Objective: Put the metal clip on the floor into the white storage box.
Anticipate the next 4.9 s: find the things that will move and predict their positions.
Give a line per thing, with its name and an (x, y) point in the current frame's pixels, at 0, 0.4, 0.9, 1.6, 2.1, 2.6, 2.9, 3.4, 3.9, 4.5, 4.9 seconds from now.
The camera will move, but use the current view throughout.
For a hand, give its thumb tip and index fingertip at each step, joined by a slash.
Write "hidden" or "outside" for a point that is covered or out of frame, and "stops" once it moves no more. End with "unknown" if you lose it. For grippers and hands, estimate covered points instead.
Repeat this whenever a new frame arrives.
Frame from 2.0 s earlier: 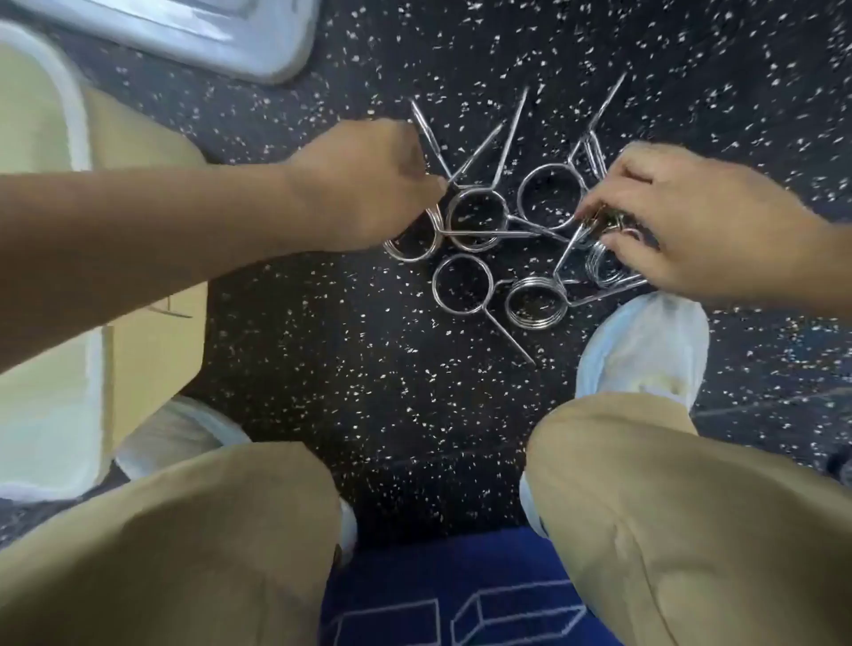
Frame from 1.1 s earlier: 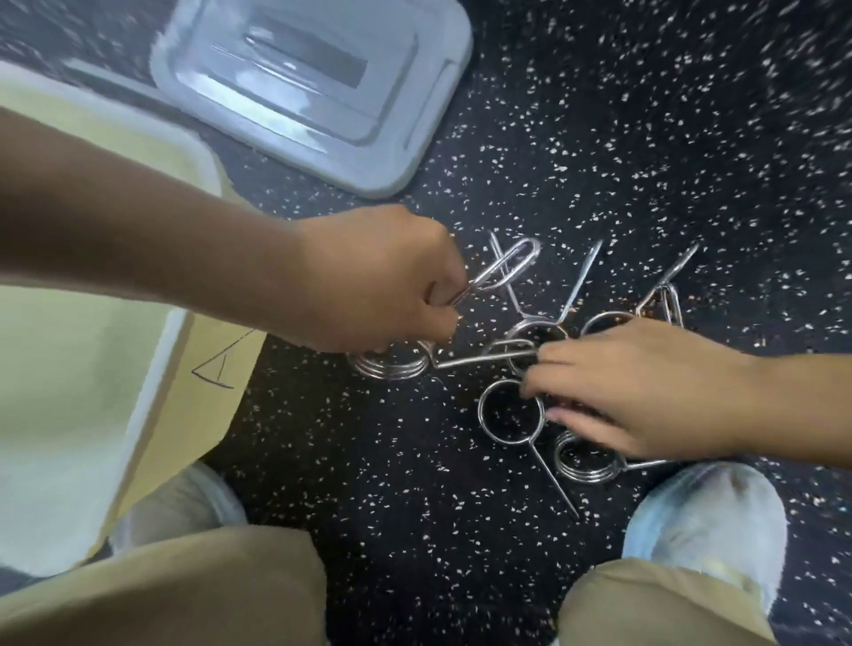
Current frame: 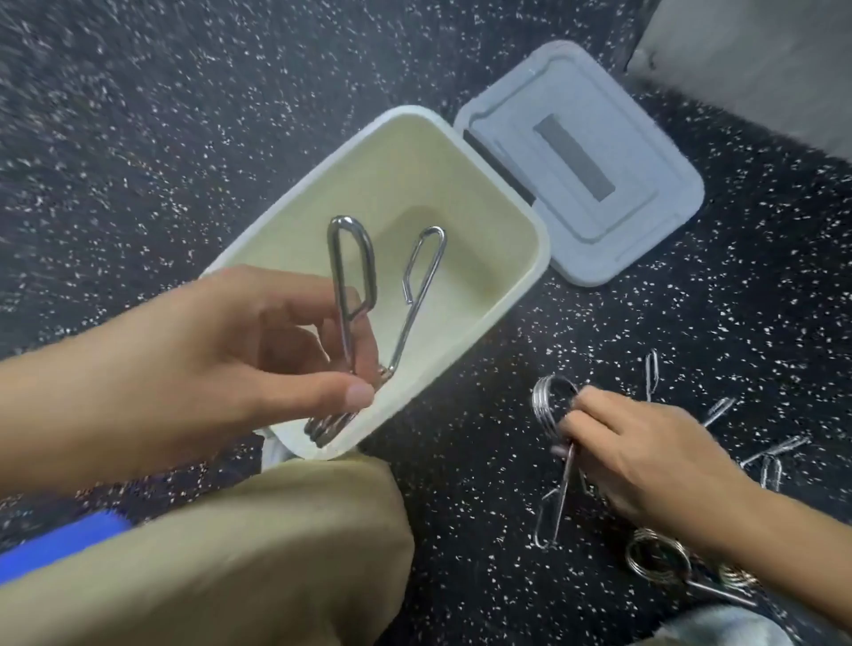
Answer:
metal spring clip: (369, 366) (377, 318) (373, 344) (352, 348) stops
metal spring clip: (566, 437) (550, 400) (518, 394) (431, 263) (412, 269) stops
metal spring clip: (666, 405) (666, 405) (666, 405) (666, 405) (666, 405) (666, 405) (666, 405) (666, 405) (666, 405) (666, 405) (679, 448)
metal spring clip: (745, 464) (745, 464) (745, 464) (745, 464) (745, 464) (745, 464) (745, 464) (745, 464) (745, 464) (745, 464) (740, 486)
left hand: (375, 407)/(368, 381) (351, 337)/(336, 337) (320, 320)/(319, 347) (311, 363)/(293, 346) (320, 349)/(298, 334) (332, 363)/(300, 350) (356, 355)/(333, 340) (538, 407)/(499, 380) (643, 487)/(628, 468) (645, 448)/(629, 434) (642, 459)/(633, 443)
right hand: (567, 445)/(575, 445) (535, 384)/(562, 397) (532, 417)/(490, 394) (384, 230)/(451, 280) (411, 250)/(418, 261) (430, 244)/(423, 245) (420, 236)/(415, 234) (584, 265)/(608, 285) (764, 401)/(763, 418) (773, 471)/(785, 457) (728, 467)/(738, 456)

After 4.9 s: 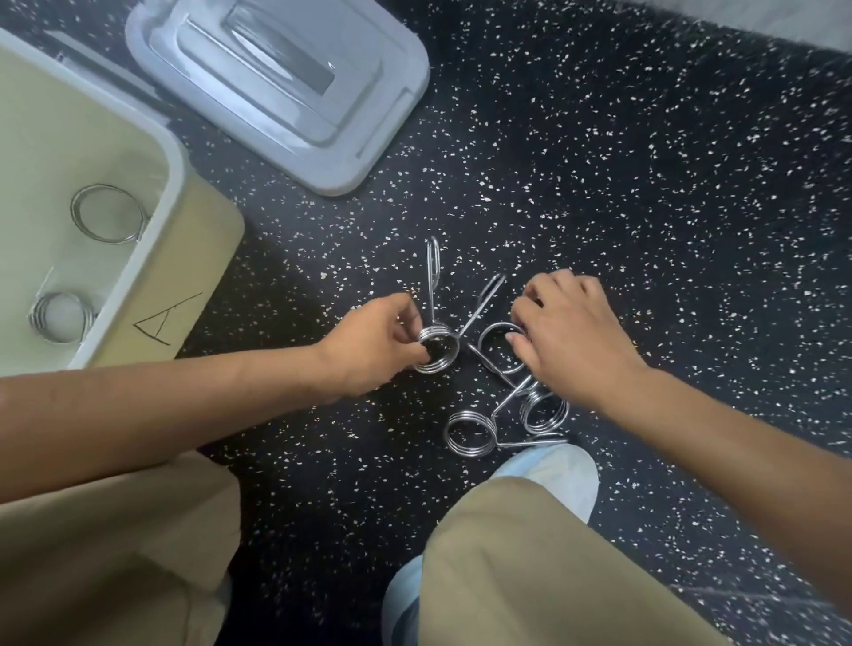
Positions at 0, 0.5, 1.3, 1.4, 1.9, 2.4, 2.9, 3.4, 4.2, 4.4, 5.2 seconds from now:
metal spring clip: (445, 330) (390, 355) (122, 337) (65, 313) outside (75, 315) (63, 319) (70, 320) stops
metal spring clip: (519, 346) (534, 326) (420, 268) (388, 258) (258, 262) (261, 305) (98, 236) outside (130, 232) (140, 227) (140, 227)
left hand: (428, 352)/(416, 340) (387, 385)/(370, 374) (86, 416)/(79, 367) (20, 403)/(2, 346) outside (3, 321)/(59, 330) outside/(40, 322) outside outside outside (259, 355)/(204, 357)
right hand: (509, 332)/(523, 319) (535, 310)/(551, 312) (405, 230)/(428, 276) (366, 225)/(391, 272) (178, 262)/(245, 271) (140, 292)/(249, 323) outside/(67, 270) outside (68, 223)/(106, 221) outside/(66, 208) (443, 305)/(474, 332)

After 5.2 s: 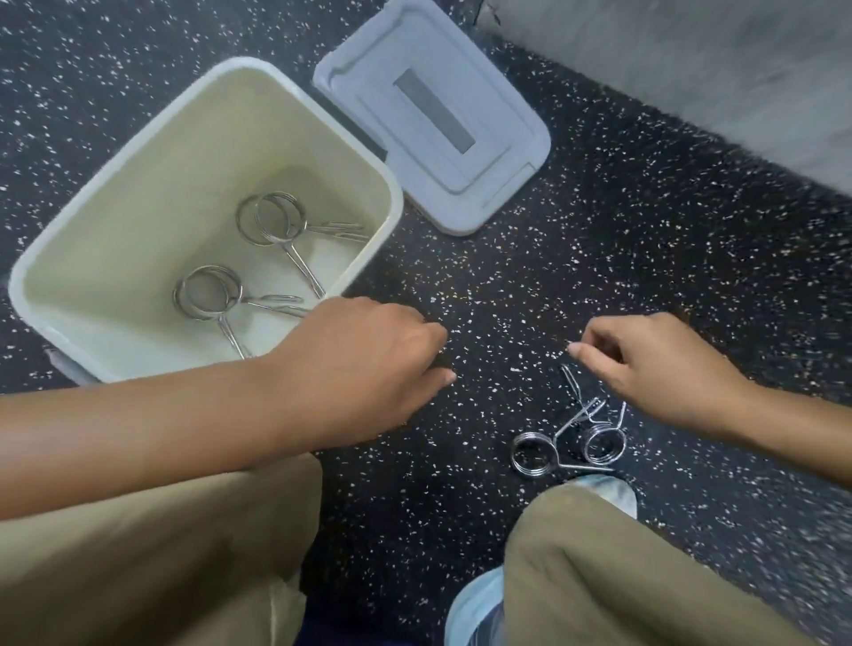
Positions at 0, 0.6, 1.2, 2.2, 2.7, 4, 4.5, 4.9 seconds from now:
metal spring clip: (554, 452) (554, 452) (549, 465) (479, 383) (274, 323) (233, 286) (233, 272) (233, 272)
metal spring clip: (603, 426) (603, 426) (606, 428) (574, 350) (497, 302) (379, 221) (248, 189) (268, 215)
left hand: (462, 364)/(412, 358) (536, 448)/(524, 426) (513, 460)/(517, 448) (411, 409)/(414, 394) (214, 383)/(222, 366) (188, 278)/(200, 293) (182, 290)/(191, 292) (204, 336)/(182, 314)
right hand: (569, 347)/(592, 372) (603, 424)/(608, 423) (610, 428)/(615, 424) (573, 361)/(571, 340) (495, 324)/(491, 287) (413, 248)/(366, 257) (291, 218)/(337, 235) (309, 233)/(320, 245)

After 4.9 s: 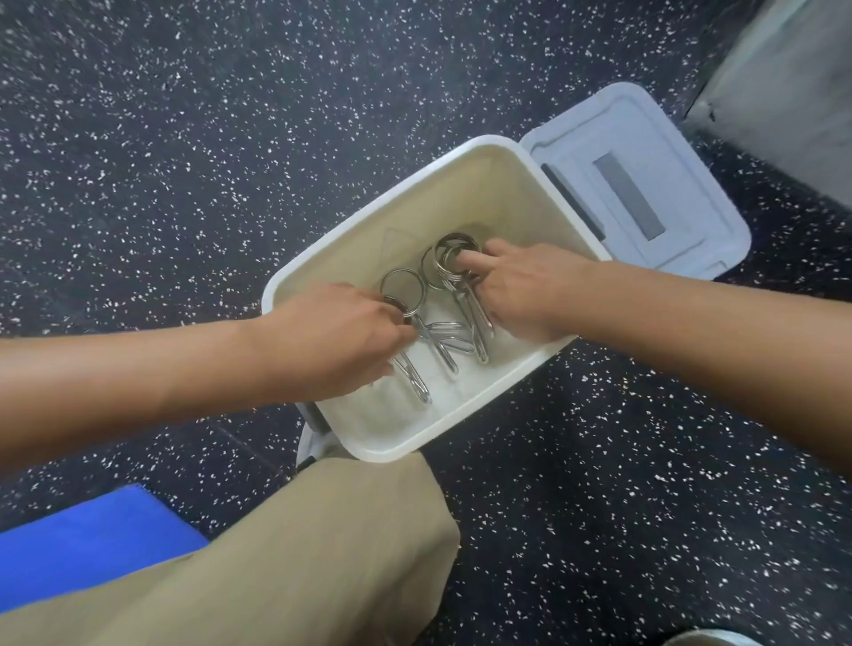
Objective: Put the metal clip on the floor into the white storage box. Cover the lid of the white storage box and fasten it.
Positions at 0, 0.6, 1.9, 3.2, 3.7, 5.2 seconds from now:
pale grey box lid with handle: (630, 196) (630, 196) (654, 204) (475, 247) (446, 283) (438, 293)
left hand: (391, 371)/(380, 346) (426, 331)/(406, 323) (484, 311)/(423, 326) (377, 159)/(359, 181) (373, 220)/(359, 214) (327, 350)/(247, 251)
right hand: (495, 293)/(497, 304) (500, 230)/(491, 229) (651, 186)/(692, 186) (456, 280)/(460, 272) (404, 335)/(438, 285) (536, 196)/(565, 219)

